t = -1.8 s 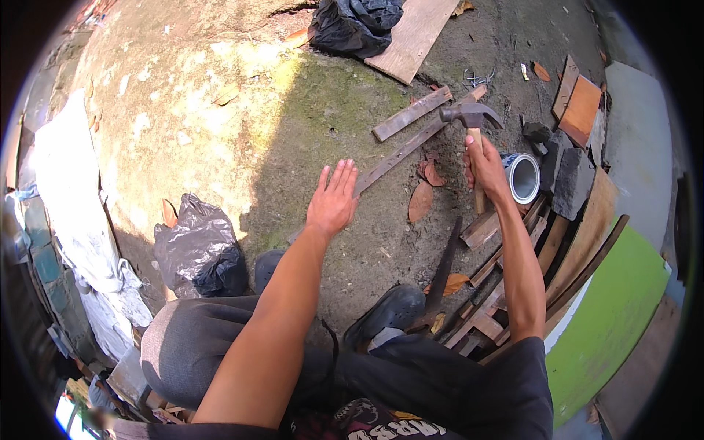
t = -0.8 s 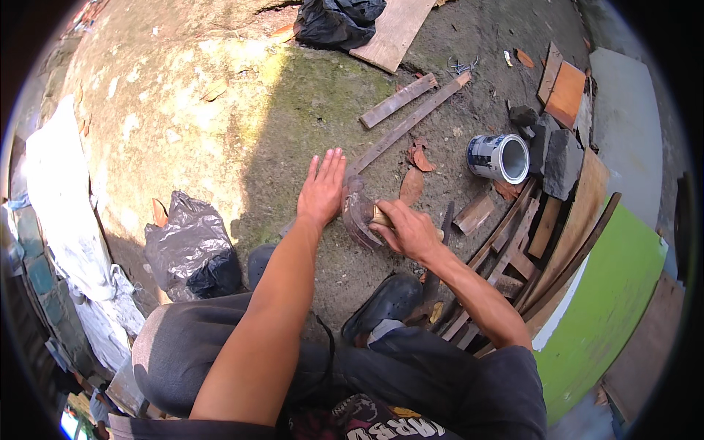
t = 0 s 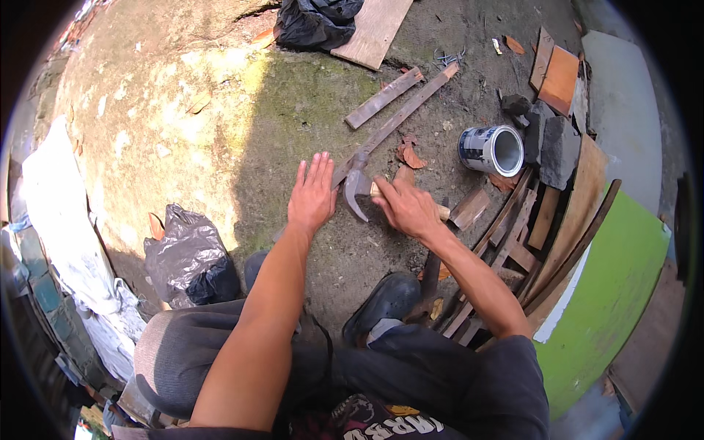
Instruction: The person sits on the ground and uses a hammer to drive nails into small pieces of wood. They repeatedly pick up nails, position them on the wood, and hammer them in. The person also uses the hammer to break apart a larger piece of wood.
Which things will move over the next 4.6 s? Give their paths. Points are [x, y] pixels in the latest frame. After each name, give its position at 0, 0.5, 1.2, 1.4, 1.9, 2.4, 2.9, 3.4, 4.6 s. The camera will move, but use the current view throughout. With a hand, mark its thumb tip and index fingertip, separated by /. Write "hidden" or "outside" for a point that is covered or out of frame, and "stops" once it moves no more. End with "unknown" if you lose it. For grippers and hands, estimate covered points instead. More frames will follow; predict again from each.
claw hammer with wooden handle: [382, 194] [433, 198] [420, 212] [419, 206] [413, 204] [411, 209] [501, 209] [532, 329] [481, 372]
long narrow wooden strip: [368, 146] [360, 150] [355, 137] [361, 151] [337, 162] [380, 124] [483, 102] [507, 219] [497, 279]
left hand: [334, 189]/[329, 160] [339, 185]/[331, 160] [329, 152]/[320, 150] [342, 158]/[334, 175] [324, 185]/[306, 165] [370, 161]/[354, 143] [504, 104]/[468, 90] [506, 242]/[488, 221] [481, 317]/[473, 296]
right hand: [379, 196]/[382, 176] [434, 205]/[441, 192] [409, 212]/[409, 204] [406, 215]/[407, 199] [403, 214]/[403, 196] [411, 223]/[411, 213] [500, 231]/[503, 232] [523, 343]/[524, 347] [470, 383]/[470, 385]

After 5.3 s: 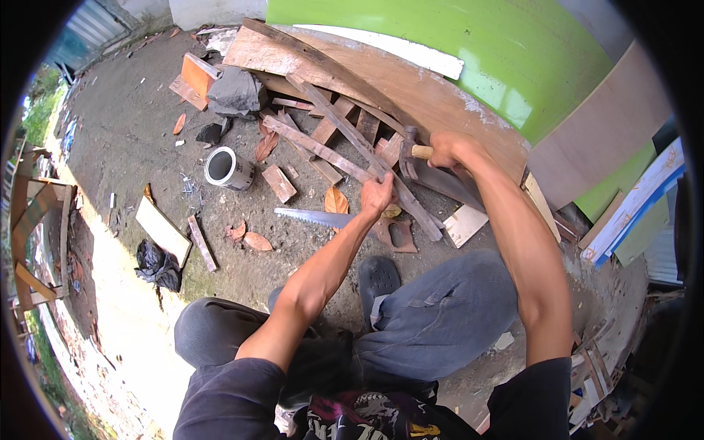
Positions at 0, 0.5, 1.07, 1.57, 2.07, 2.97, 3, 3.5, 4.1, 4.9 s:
claw hammer with wooden handle: [425, 152] [382, 134] [343, 177] [285, 147] [274, 142] [290, 147] [289, 148] [283, 145] [283, 142] [281, 154]
long narrow wooden strip: [365, 152] [356, 171] [346, 164] stops
short wide plank with nails: [187, 92] [187, 92] [187, 92] [187, 92] [187, 92] [181, 101] [178, 104] [145, 150] [139, 203] [194, 245]
left hand: [390, 173]/[386, 185] [333, 161]/[322, 180] [271, 162]/[266, 160] [191, 134]/[190, 136] [209, 114]/[210, 118] [198, 115]/[203, 118] [190, 119]/[194, 124] [118, 157]/[123, 156] [134, 213]/[141, 205] [221, 244]/[222, 254]
right hand: [433, 165]/[446, 163] [400, 145]/[396, 140] [360, 178]/[354, 171] [290, 146]/[291, 141] [274, 132]/[280, 130] [299, 148]/[297, 145] [298, 150]/[296, 146] [286, 146]/[291, 143] [289, 145]/[290, 144] [285, 154]/[289, 154]

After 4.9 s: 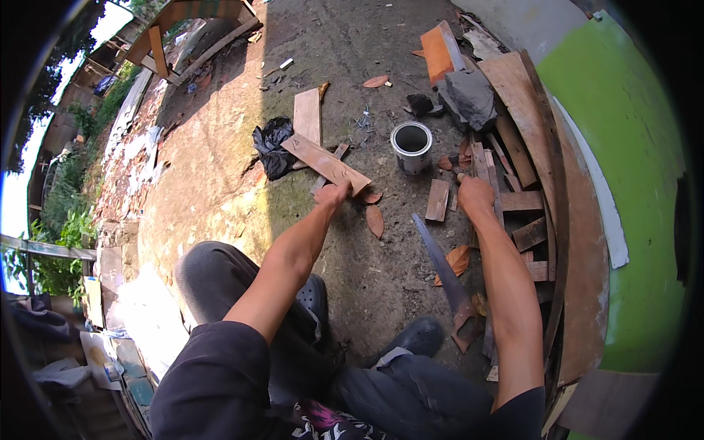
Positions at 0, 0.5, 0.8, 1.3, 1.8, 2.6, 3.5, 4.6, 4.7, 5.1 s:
claw hammer with wooden handle: [462, 179] [468, 182] [471, 183] [481, 188] [472, 181] [470, 183] [476, 194] [423, 223] [415, 235] [413, 234]
short wide plank with nails: [327, 164] [321, 163] [325, 163] [343, 165] [335, 195] [347, 210] [345, 210] [340, 211] stops
short narrow wooden slat: [330, 168] [330, 168] [330, 168] [338, 179] [346, 190] [362, 203] stops
left hand: [345, 185]/[337, 192] [336, 176]/[314, 181] [336, 168]/[325, 178] [354, 173]/[340, 175] [348, 198]/[342, 204] [348, 228]/[353, 194] [364, 225]/[346, 196] [359, 204]/[353, 197] stops
right hand: [465, 184]/[466, 185] [475, 193]/[475, 185] [479, 196]/[481, 188] [482, 201]/[485, 187] [480, 191]/[480, 184] [475, 200]/[479, 187] [472, 212]/[475, 210] [411, 227]/[416, 233] [402, 239]/[408, 246] [398, 238]/[402, 246]

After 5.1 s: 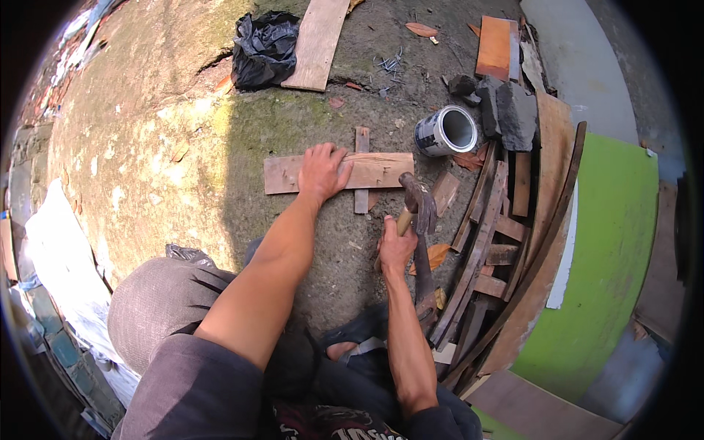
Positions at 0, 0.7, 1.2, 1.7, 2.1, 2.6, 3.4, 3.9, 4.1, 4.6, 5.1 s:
claw hammer with wooden handle: [405, 219] [389, 223] [390, 213] [391, 208] [394, 209] [389, 196] [397, 201] [404, 203] [408, 194] [401, 188] [408, 198]
right hand: [387, 217]/[388, 227] [376, 218]/[381, 218] [378, 217]/[378, 226] [383, 213]/[383, 220] [381, 207]/[385, 213] [378, 204]/[380, 208] [384, 205]/[387, 214] [389, 200]/[388, 211] [389, 195]/[389, 205] [389, 195]/[392, 201] [394, 198]/[395, 207]

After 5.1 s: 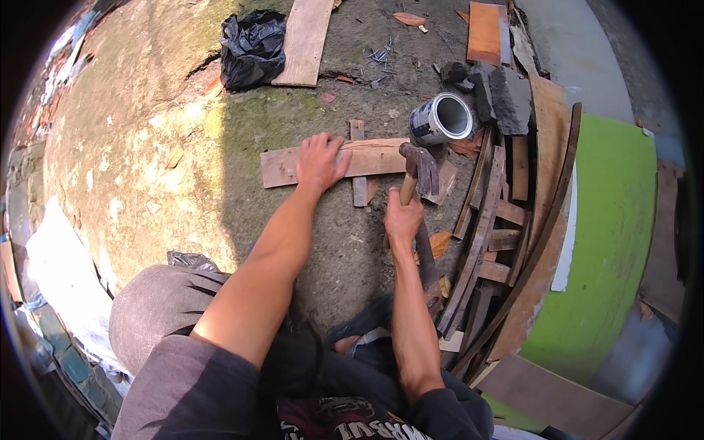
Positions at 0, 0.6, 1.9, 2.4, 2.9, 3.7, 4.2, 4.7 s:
claw hammer with wooden handle: [408, 189] [396, 181] [436, 223] [403, 218] [400, 226] [390, 229] stops
short wide plank with nails: [336, 162] [337, 160] [345, 150] [349, 170] [340, 164] [343, 168] [347, 171] [343, 180]
left hand: [349, 153]/[342, 138] [350, 154]/[342, 139] [347, 157]/[374, 158] [367, 181]/[350, 142] [352, 185]/[339, 138] [346, 190]/[366, 147] [364, 183]/[343, 139] [360, 203]/[366, 160]
right hand: [394, 189]/[396, 198] [386, 188]/[387, 194] [423, 212]/[421, 225] [391, 213]/[387, 223] [386, 223]/[384, 232] [379, 223]/[380, 235] stops

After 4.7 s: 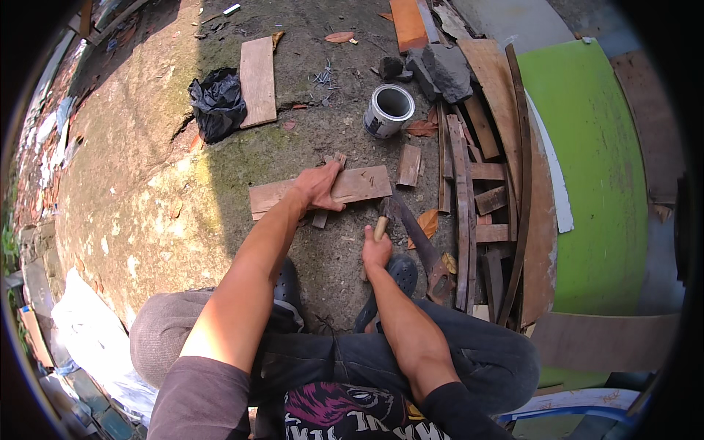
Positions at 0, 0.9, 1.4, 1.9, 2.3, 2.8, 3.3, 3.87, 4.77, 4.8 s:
claw hammer with wooden handle: [381, 228] [378, 227] [379, 211] [359, 170] [372, 171] [358, 184] [357, 185] [378, 147] [364, 182] [365, 180]
short wide plank with nails: [321, 191] [310, 192] [295, 184] [296, 186] [294, 188] [295, 188] [293, 188] [297, 187] stops
left hand: [341, 207]/[336, 169] [331, 207]/[323, 169] [320, 194]/[303, 160] [305, 165]/[291, 170] [305, 166]/[292, 171] [307, 165]/[293, 169] stops
right hand: [366, 226]/[373, 236] [365, 224]/[372, 236] [366, 207]/[368, 221] [344, 173]/[347, 187] [354, 170]/[356, 184] [342, 186]/[346, 196] [343, 191]/[347, 198] [364, 156]/[370, 167] [353, 185]/[362, 191] [354, 183]/[362, 189]

